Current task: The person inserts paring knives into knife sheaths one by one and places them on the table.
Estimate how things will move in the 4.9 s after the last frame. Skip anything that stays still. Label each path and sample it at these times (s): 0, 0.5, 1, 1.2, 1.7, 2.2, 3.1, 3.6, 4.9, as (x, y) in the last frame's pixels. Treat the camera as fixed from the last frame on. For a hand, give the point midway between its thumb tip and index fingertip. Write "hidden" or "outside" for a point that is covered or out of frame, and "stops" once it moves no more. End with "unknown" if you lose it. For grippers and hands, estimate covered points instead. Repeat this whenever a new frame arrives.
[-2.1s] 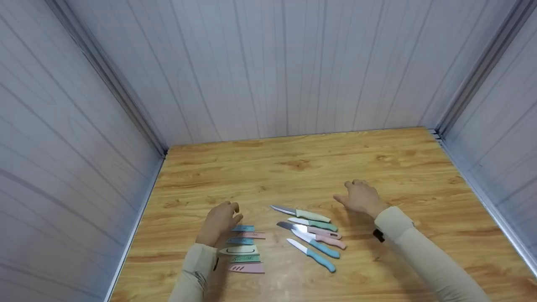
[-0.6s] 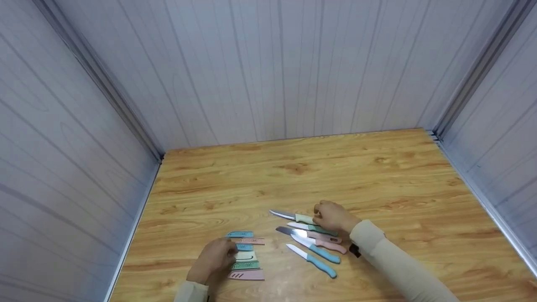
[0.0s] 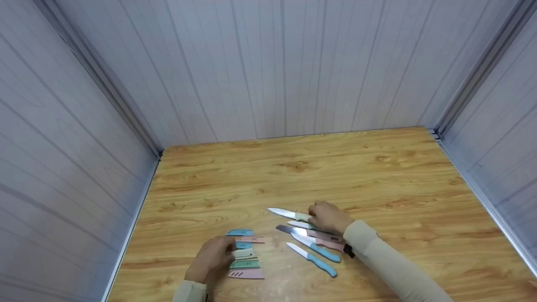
cream-handled paring knife: (299, 216) (298, 215) (298, 212) (299, 210) (302, 202) (306, 202) (304, 204) stops
white knife sheath: (237, 254) (235, 250) (236, 237) (237, 233) (247, 216) (252, 211) (253, 211) (256, 213) (264, 216)
left hand: (233, 252) (229, 251) (231, 239) (233, 232) (245, 217) (250, 213) (251, 212) (255, 214) (263, 218)
right hand: (306, 216) (305, 216) (305, 215) (304, 212) (305, 203) (308, 204) (307, 205) stops

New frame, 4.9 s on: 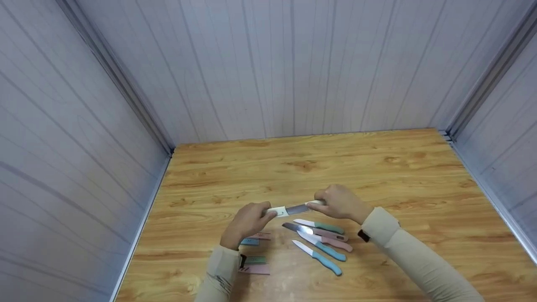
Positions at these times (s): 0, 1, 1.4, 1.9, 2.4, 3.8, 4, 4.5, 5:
white knife sheath: (271, 213) (274, 213) (274, 214) (275, 213) (278, 213) (281, 212) stops
left hand: (270, 215) (273, 215) (274, 215) (276, 215) (277, 215) (280, 213) stops

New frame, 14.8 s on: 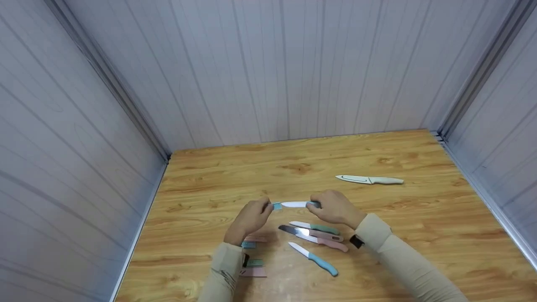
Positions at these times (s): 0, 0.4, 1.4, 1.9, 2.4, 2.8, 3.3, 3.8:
blue-handled paring knife: (310, 204) (308, 205) (304, 207) (303, 207) (301, 208) stops
left hand: (269, 208) (271, 207) (275, 209) (277, 209) stops
right hand: (310, 207) (306, 206) (301, 209) (301, 210) (299, 211) stops

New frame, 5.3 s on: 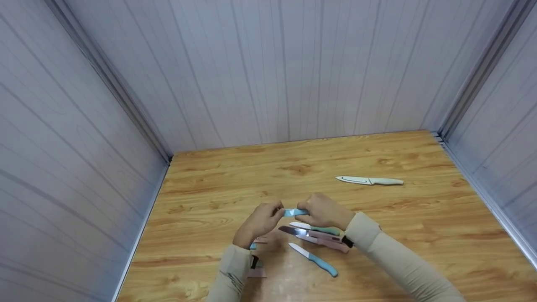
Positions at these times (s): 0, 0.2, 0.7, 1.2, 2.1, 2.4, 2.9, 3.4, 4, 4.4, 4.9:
blue-handled paring knife: (298, 211) (298, 211) (298, 208) (327, 200) (367, 192) (372, 192) stops
blue knife sheath: (283, 213) (282, 212) (283, 210) (310, 199) (351, 190) (357, 189) stops
small pink knife sheath: (257, 240) (257, 240) (257, 240) (257, 240) (257, 240) (257, 240) (257, 240) (254, 240) (254, 229) (257, 218) (262, 213)
left hand: (282, 211) (284, 212) (283, 211) (256, 212) (245, 229) (250, 233) (253, 237) (252, 237) (251, 225) (257, 214) (261, 211)
right hand: (297, 216) (295, 216) (295, 212) (324, 201) (361, 191) (368, 190) (369, 189) (371, 188) (366, 188) (343, 207) (323, 240)

